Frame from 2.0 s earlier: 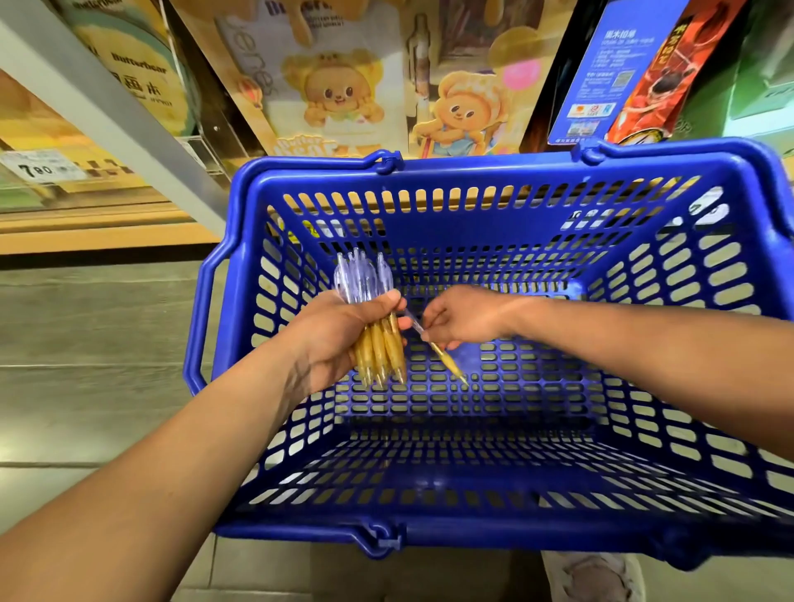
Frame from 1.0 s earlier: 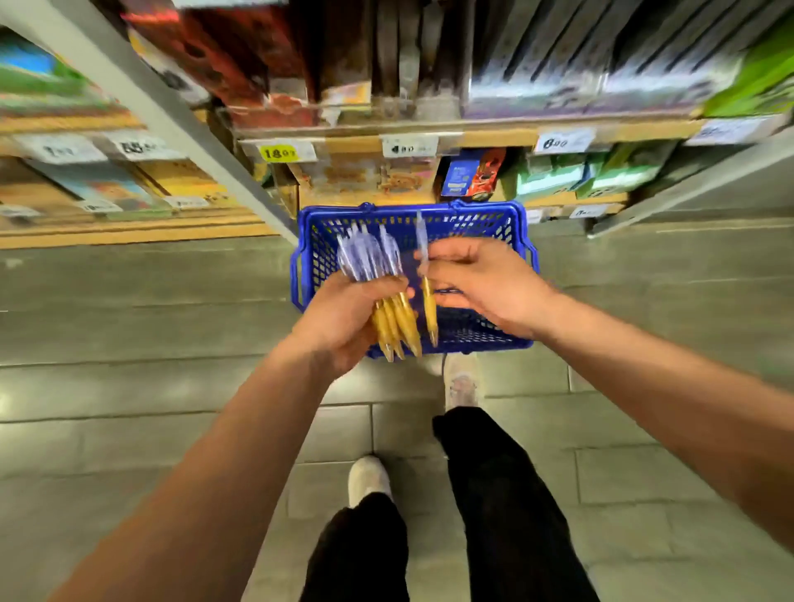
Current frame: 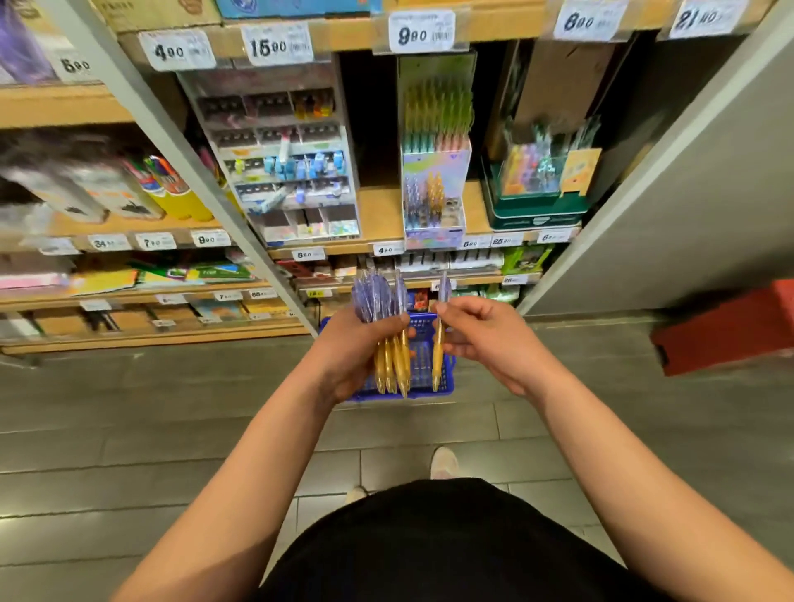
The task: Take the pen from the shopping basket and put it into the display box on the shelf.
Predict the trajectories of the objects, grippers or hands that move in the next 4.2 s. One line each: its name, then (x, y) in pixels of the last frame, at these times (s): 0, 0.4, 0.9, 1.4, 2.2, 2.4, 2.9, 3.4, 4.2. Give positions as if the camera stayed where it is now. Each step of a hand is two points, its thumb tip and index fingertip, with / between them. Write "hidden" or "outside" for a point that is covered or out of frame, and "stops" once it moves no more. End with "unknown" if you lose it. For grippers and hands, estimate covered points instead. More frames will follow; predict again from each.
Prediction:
bunch of purple and yellow pens: (385, 333) (425, 311) (409, 251) (415, 210) (409, 201) (408, 198) (414, 197) (413, 198) (422, 197)
purple and yellow pen: (440, 329) (467, 299) (442, 247) (444, 209) (459, 180) (458, 179) (448, 186) (451, 194) hidden
left hand: (407, 321)/(409, 311) (447, 301)/(446, 290) (429, 238)/(429, 239) (434, 199)/(432, 198) (425, 189)/(423, 191) (424, 185)/(421, 189) (429, 185)/(428, 186) (433, 181)/(425, 193) (442, 181)/(437, 187)
right hand: (438, 306)/(429, 313) (464, 276)/(467, 272) (447, 222)/(446, 225) (450, 189)/(452, 192) (460, 172)/(461, 175) (462, 173)/(464, 179) (454, 179)/(456, 189) (455, 188)/(457, 197) (438, 172)/(439, 172)

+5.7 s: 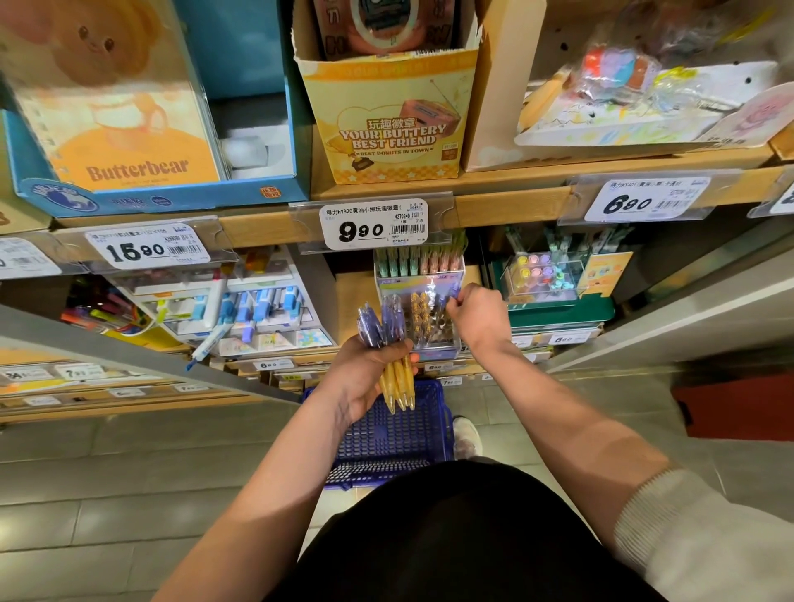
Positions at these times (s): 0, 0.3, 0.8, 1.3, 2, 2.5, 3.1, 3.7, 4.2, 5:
purple and yellow pen: hidden hidden hidden hidden (412, 353) (459, 309) (447, 308) (448, 320) hidden hidden
purple and yellow pen: hidden hidden hidden hidden hidden hidden hidden hidden (417, 353) (460, 305)
left hand: (410, 348)/(407, 339) (410, 350)/(407, 341) (408, 352)/(404, 343) (407, 353)/(402, 344) (421, 349)/(415, 339) (418, 352)/(410, 343) (410, 349)/(403, 342) (408, 352)/(403, 345) (430, 350)/(424, 334) (403, 341)/(400, 336)
right hand: (454, 297)/(462, 311) (450, 300)/(458, 306) (457, 298)/(466, 310) (454, 300)/(460, 307) (413, 323)/(418, 328) (470, 295)/(468, 296) (453, 302)/(455, 301) (456, 323)/(456, 331) (413, 332)/(419, 327) (467, 297)/(471, 296)

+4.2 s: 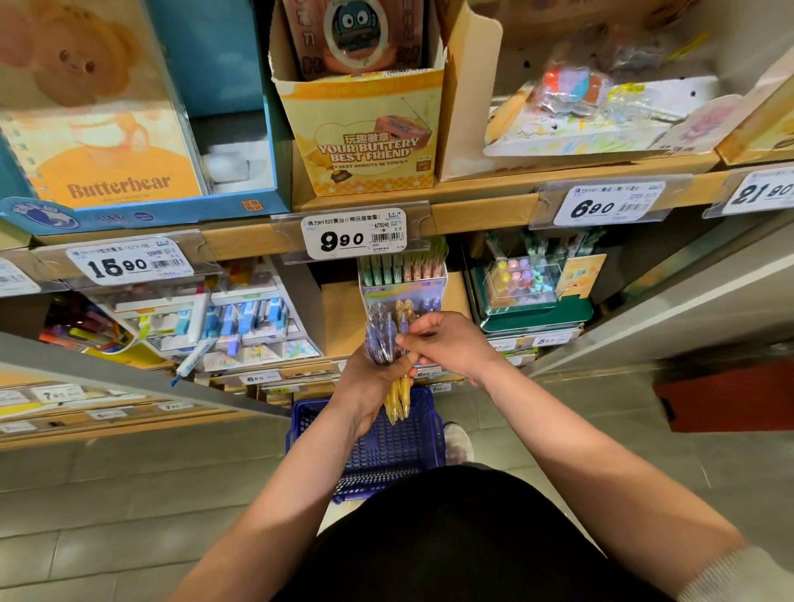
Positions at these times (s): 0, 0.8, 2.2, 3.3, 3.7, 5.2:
purple and yellow pen: (404, 359) (445, 310) hidden hidden hidden hidden
purple and yellow pen: hidden hidden (407, 348) (435, 327) (434, 332) hidden
left hand: (417, 355)/(410, 340) (390, 347)/(387, 342) (398, 348)/(403, 342) (397, 353)/(396, 345) (398, 355)/(395, 350) (390, 347)/(393, 343)
right hand: (399, 338)/(405, 333) (451, 302)/(455, 301) (413, 328)/(413, 322) (438, 327)/(438, 328) (435, 334)/(437, 340) (448, 317)/(451, 316)

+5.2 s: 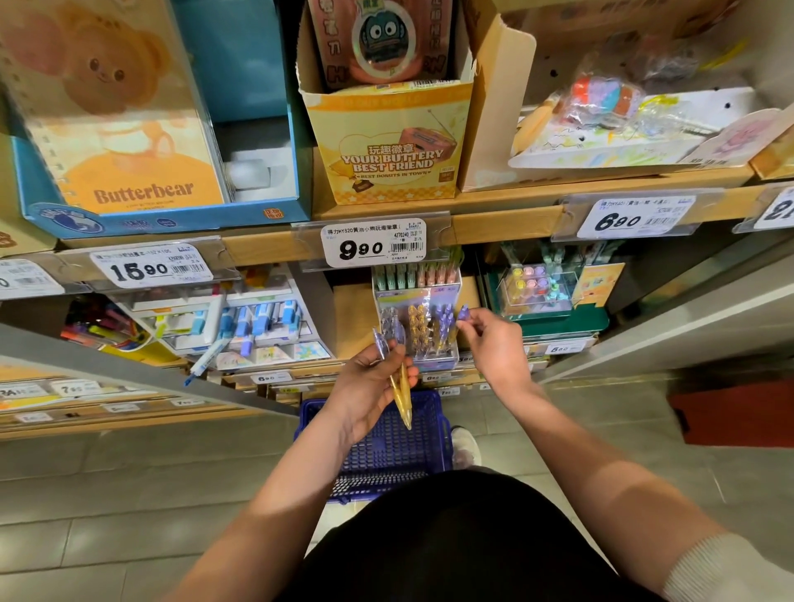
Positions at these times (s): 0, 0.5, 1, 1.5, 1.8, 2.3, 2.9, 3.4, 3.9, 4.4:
purple and yellow pen: hidden hidden hidden hidden hidden (426, 362) (458, 335) (448, 350) hidden hidden
purple and yellow pen: hidden hidden hidden hidden hidden (405, 387) (397, 380) (404, 367) (415, 370) (451, 351)
left hand: (402, 353)/(406, 349) (405, 362)/(408, 351) (406, 366)/(411, 356) (411, 368)/(414, 358) (414, 364)/(415, 355) (419, 359)/(423, 357) (400, 360)/(398, 357) (406, 362)/(410, 354) (417, 372)/(418, 359) (434, 367)/(437, 359)
right hand: (461, 324)/(464, 323) (453, 331)/(459, 338) (458, 331)/(464, 338) (459, 338)/(462, 345) (450, 349)/(456, 364) (435, 341)/(436, 336) (465, 333)/(467, 336) (452, 352)/(452, 355) (451, 355)/(450, 360) (469, 337)/(467, 332)

